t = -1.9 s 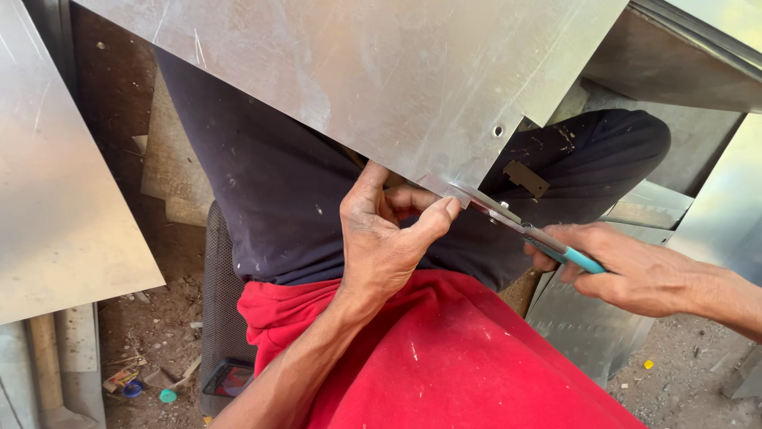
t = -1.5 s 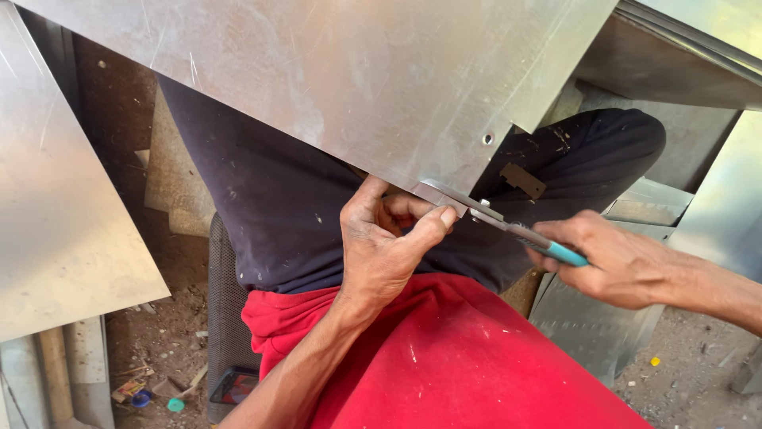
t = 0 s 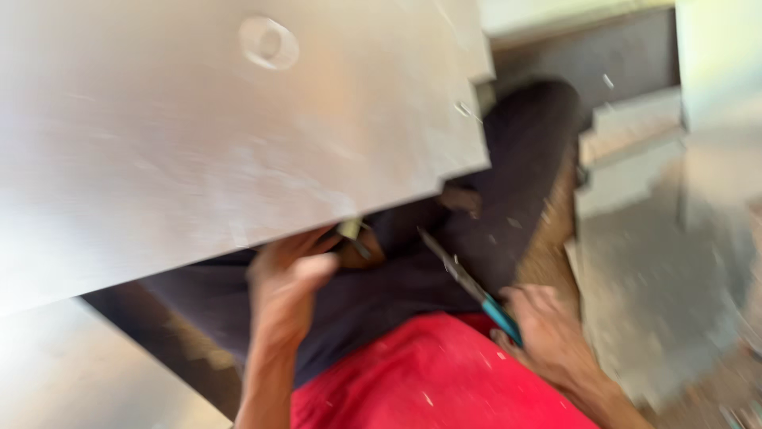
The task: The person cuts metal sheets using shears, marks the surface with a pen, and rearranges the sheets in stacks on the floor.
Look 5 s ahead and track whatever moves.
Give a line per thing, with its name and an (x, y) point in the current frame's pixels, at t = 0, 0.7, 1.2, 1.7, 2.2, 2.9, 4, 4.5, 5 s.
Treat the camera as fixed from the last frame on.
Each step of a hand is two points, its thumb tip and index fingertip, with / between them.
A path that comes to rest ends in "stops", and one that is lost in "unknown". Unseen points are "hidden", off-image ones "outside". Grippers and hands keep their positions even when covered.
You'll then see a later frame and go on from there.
teal-handled metal shears: (468, 284) (464, 298) stops
large metal sheet with embossed ring: (226, 119) (279, 36) outside outside outside outside hidden hidden hidden
large plain metal sheet: (724, 107) (724, 107) (724, 107) (724, 107) outside outside outside outside (440, 14)
small flat metal marking gauge: (461, 199) (461, 199) (461, 199) (461, 199) (461, 199) (461, 199) (461, 199) (461, 199) (588, 173)
left hand: (321, 253)/(310, 224) (168, 274)/(185, 273) (186, 125)/(206, 142) (402, 131)/(403, 162) (623, 182)/(594, 176) (717, 110)/(696, 118) (396, 207)/(402, 234) (347, 172)/(355, 205) (480, 143)/(566, 103)
right hand: (492, 323)/(499, 291) (547, 181)/(554, 194) (654, 0)/(638, 25) (703, 211)/(692, 215) (729, 265)/(716, 272) (659, 348)/(641, 348) (656, 238)/(655, 230) (662, 167)/(647, 188) (612, 187)/(617, 175)

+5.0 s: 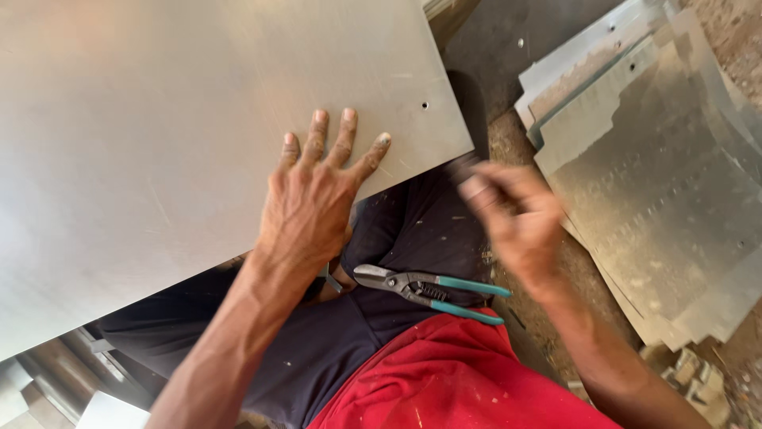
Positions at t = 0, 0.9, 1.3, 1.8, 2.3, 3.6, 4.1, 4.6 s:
teal-handled metal shears: (423, 290) (423, 290) (423, 290) (427, 284) (467, 270) (399, 274) (456, 253) (445, 251)
large plain metal sheet: (202, 131) (225, 141) (224, 143) (146, 228) (135, 316) (147, 344) (247, 211) (237, 206)
small flat metal marking gauge: (462, 167) (501, 163) (480, 180) (460, 196) stops
left hand: (328, 200)/(379, 136) (352, 206)/(394, 143) (356, 213)/(394, 143) (392, 203)/(397, 191) (335, 258)/(353, 254) (249, 373)/(251, 352) (376, 213)/(384, 203) (370, 216)/(370, 209)
right hand: (456, 194)/(460, 178) (519, 166)/(504, 148) (436, 208)/(441, 188) (484, 316)/(470, 265) (507, 309)/(494, 286) (456, 298)/(441, 286) (466, 333)/(427, 287) (446, 308)/(427, 295)

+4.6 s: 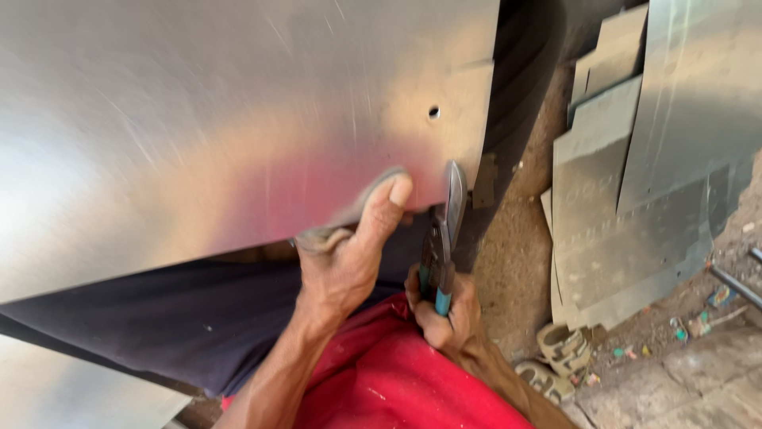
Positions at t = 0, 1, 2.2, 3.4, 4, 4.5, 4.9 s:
teal-handled metal shears: (444, 244) (467, 201) (517, 233) (479, 273) (346, 262) (326, 260) (329, 253)
large plain metal sheet: (226, 119) (188, 81) (130, 33) (119, 153) (132, 174) (138, 175) (144, 175)
left hand: (398, 193)/(398, 183) (401, 227)/(403, 220) (374, 176)/(375, 161) (306, 224)/(308, 217) (239, 271)/(210, 233) stops
right hand: (429, 310)/(413, 289) (455, 271)/(450, 250) (477, 300)/(456, 257) (491, 314)/(480, 285) (456, 285)/(419, 233) (454, 285)/(403, 226) (439, 262)/(435, 236)

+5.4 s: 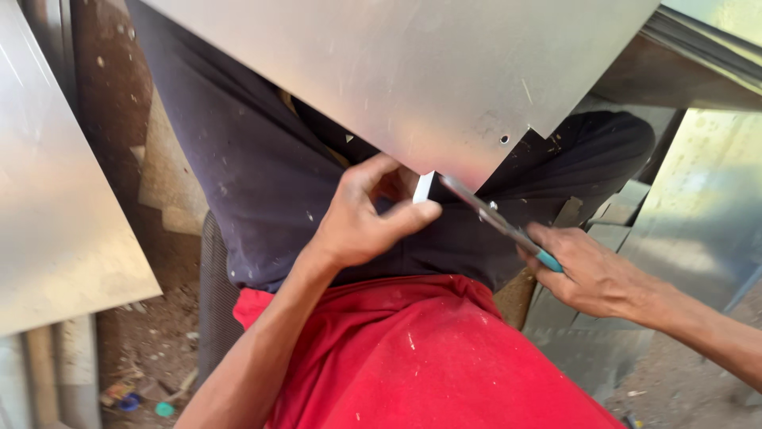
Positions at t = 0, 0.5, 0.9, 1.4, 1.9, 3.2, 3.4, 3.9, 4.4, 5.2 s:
teal-handled metal shears: (498, 223) (523, 247) (521, 241) (521, 245) (529, 237) (530, 227) (517, 217) (519, 264) (543, 253) (489, 203)
large plain metal sheet: (417, 60) (440, 24) (473, 37) (445, 25) (441, 33) (459, 30) (459, 34) (436, 36) (434, 27) (379, 28)
left hand: (428, 204)/(428, 174) (539, 167)/(541, 161) (566, 171)/(566, 167) (533, 163)/(534, 164) (532, 163)/(533, 155) (546, 155)/(543, 145) (551, 158)/(547, 147) (578, 181)/(569, 171) (447, 159)/(436, 126) (421, 114)/(434, 121)
right hand: (538, 268)/(535, 262) (496, 304)/(480, 275) (491, 293)/(483, 278) (520, 310)/(506, 285) (513, 306)/(500, 281) (516, 298)/(504, 269) (476, 281)/(469, 258) (505, 313)/(509, 304) (520, 300)/(512, 290) (512, 263)/(498, 248)

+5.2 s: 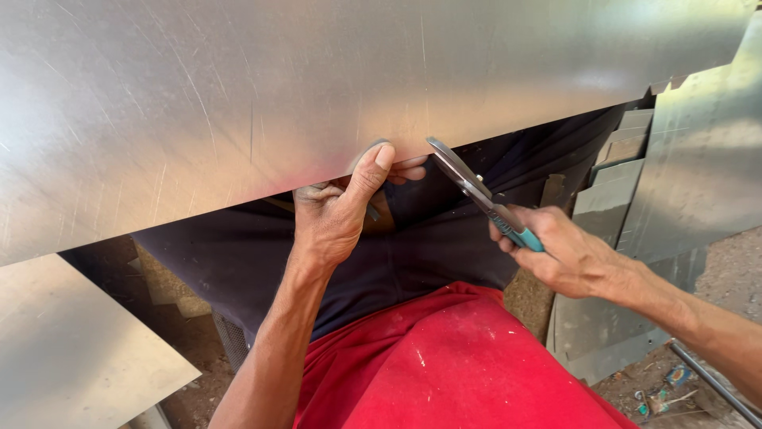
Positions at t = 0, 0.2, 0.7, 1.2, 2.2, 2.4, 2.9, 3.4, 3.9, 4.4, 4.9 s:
teal-handled metal shears: (485, 200) (529, 189) (543, 175) (566, 213) (547, 214) (538, 247) (369, 333) (308, 320) (471, 264) (503, 226) (503, 278)
large plain metal sheet: (321, 83) (339, 75) (339, 66) (306, 50) (309, 76) (299, 93) (212, 179) (186, 214) (255, 178) (249, 167) (230, 144)
left hand: (387, 151)/(403, 149) (414, 144)/(417, 138) (507, 123)/(503, 111) (510, 118)/(498, 107) (246, 250)/(258, 199) (12, 319)/(53, 297) (283, 244)/(294, 226) (278, 253)/(282, 236) (425, 197)/(429, 186) (424, 179)/(423, 173) (446, 160)/(436, 140)
right hand: (523, 254)/(506, 242) (541, 249)/(536, 248) (460, 260)/(454, 252) (521, 268)/(516, 259) (517, 250)/(506, 239) (518, 260)/(506, 250) (482, 291)/(446, 266) (461, 244)/(447, 237) (492, 302)/(471, 278) (495, 246)/(492, 241) (543, 305)/(551, 281)

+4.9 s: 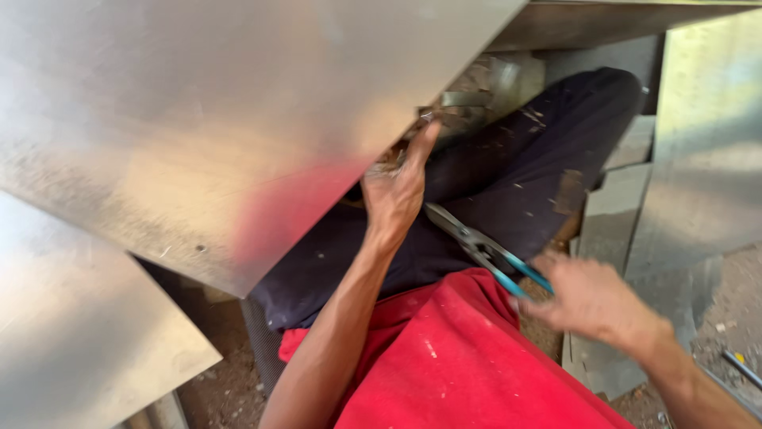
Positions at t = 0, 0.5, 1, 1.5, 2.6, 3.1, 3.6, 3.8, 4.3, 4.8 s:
teal-handled metal shears: (482, 248) (509, 222) (509, 222) (509, 222) (479, 228) (517, 267) (579, 223) (574, 220) (526, 245) (391, 220)
large plain metal sheet: (220, 107) (264, 65) (304, 19) outside outside (437, 2) (513, 22) (505, 26) (414, 24) (284, 68)
small flat metal marking gauge: (569, 192) (606, 180) (523, 103) (521, 78) (493, 205) stops
left hand: (433, 135)/(425, 117) (220, 205)/(222, 212) (424, 143)/(427, 169) (430, 138)/(431, 159) (402, 140)/(400, 147) (536, 130)/(529, 138) (586, 148)/(576, 147) (585, 151)/(576, 147) (528, 143)/(517, 146) (285, 185)/(287, 181)
right hand: (530, 294)/(540, 272) (585, 179)/(610, 172) (534, 104)/(541, 91) (549, 132)/(543, 117) (506, 272)/(511, 246) (526, 310)/(523, 291) (556, 296)/(529, 265) (549, 290)/(528, 265) (514, 298)/(498, 284) (449, 269)/(416, 236)

